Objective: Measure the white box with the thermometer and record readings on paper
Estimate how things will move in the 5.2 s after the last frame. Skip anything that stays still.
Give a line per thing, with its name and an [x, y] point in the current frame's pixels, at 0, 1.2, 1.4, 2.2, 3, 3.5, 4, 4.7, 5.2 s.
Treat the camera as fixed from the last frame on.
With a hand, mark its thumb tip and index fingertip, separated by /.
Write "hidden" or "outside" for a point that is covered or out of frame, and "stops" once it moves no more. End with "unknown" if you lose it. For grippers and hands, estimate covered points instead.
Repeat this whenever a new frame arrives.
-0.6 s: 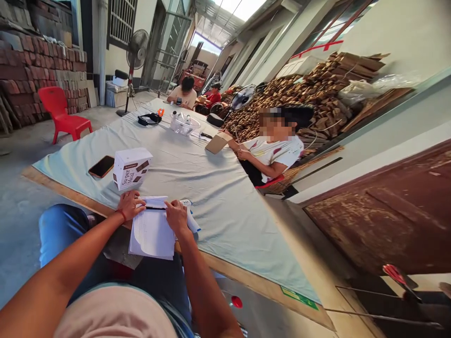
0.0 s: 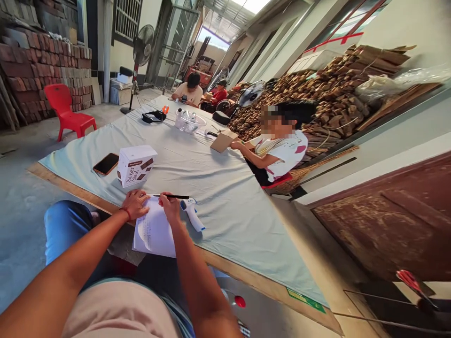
black pen: [173, 196] [172, 200] [172, 200] [171, 200] [172, 200] [172, 201] [174, 201] [180, 199] [185, 198]
left hand: [148, 209]/[151, 199] [149, 208]/[152, 202] [149, 209]/[151, 202] [149, 209]/[151, 201] [149, 208]/[151, 202] [149, 208]/[151, 201] [149, 208]/[151, 201] [188, 246]/[185, 226] [155, 180]/[145, 163]

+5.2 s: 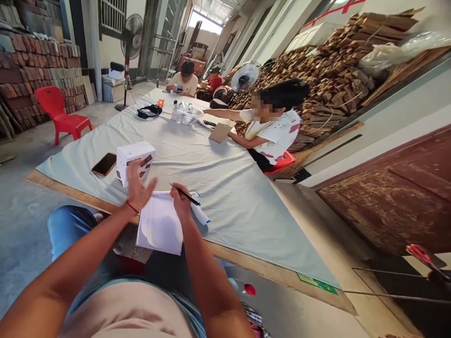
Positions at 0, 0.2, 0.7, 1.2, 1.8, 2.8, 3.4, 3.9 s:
white Super Meal box: [135, 161] [135, 159] [133, 163] [140, 169] [139, 169] [139, 169] [140, 171] [133, 158]
white and blue infrared thermometer: [199, 210] [199, 210] [191, 197] [159, 171] [155, 167] [160, 168] [206, 200] [216, 212]
black pen: [185, 194] [174, 200] [170, 206] stops
left hand: [154, 178]/[142, 162] [133, 175]/[113, 158] [130, 176]/[125, 171] [130, 177]/[129, 172] [130, 177]/[129, 172] [130, 178]/[129, 172] [132, 181]/[131, 172] [127, 173]/[118, 165]
right hand: [176, 187]/[171, 184] [178, 194]/[173, 191] [190, 205]/[195, 202] [159, 174]/[158, 186] [151, 171]/[148, 180] [155, 174]/[149, 177] [203, 204]/[207, 205] [182, 201]/[178, 194]

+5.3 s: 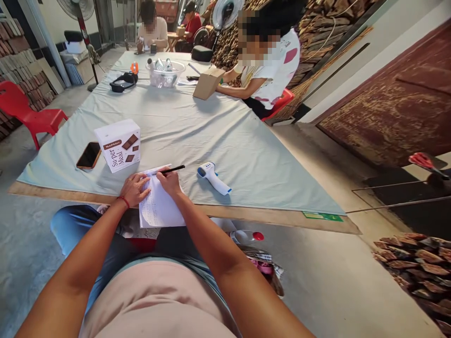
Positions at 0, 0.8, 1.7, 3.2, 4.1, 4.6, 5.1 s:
white Super Meal box: [119, 145] [119, 145] [119, 145] [119, 145] [114, 143] [127, 155] [128, 157]
white and blue infrared thermometer: [214, 177] [214, 177] [214, 177] [214, 177] [202, 166] [195, 160] [143, 158]
left hand: [149, 189]/[151, 180] [150, 190]/[151, 180] [149, 190]/[151, 181] [149, 190]/[151, 181] [115, 164]/[101, 148] [122, 167]/[115, 160] [123, 171]/[121, 165]
right hand: [158, 173]/[157, 174] [157, 174]/[157, 175] [158, 174]/[158, 174] [160, 172]/[160, 174] [191, 173]/[201, 159] [189, 167]/[189, 171] [136, 166]/[141, 175]

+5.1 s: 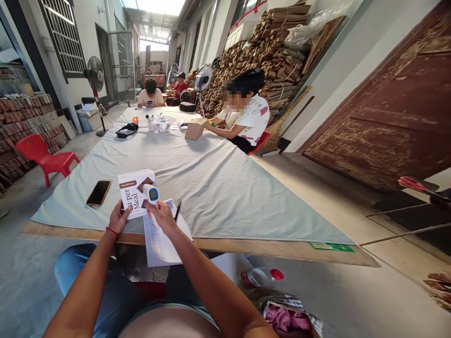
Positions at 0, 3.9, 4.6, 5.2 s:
white and blue infrared thermometer: [151, 196] [228, 220] stops
black pen: [178, 210] [192, 216] [190, 210] [185, 204]
left hand: [132, 206]/[129, 200] [161, 240]/[159, 231] [153, 226]/[154, 221] [156, 228]/[157, 220]
right hand: [145, 202]/[149, 210] [166, 218]/[165, 218] [182, 207]/[181, 207] [169, 205]/[169, 206]

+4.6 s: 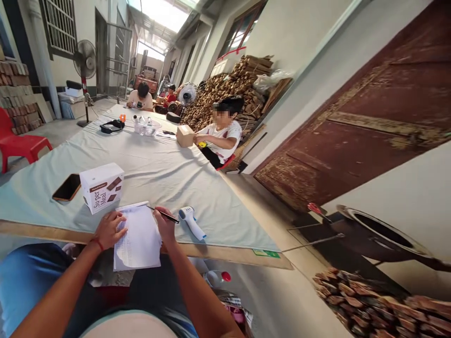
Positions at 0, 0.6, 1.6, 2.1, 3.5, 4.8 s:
black pen: [163, 214] [160, 208] [151, 211] stops
right hand: [156, 210]/[155, 210] [144, 207]/[143, 208] [139, 211]/[139, 213] stops

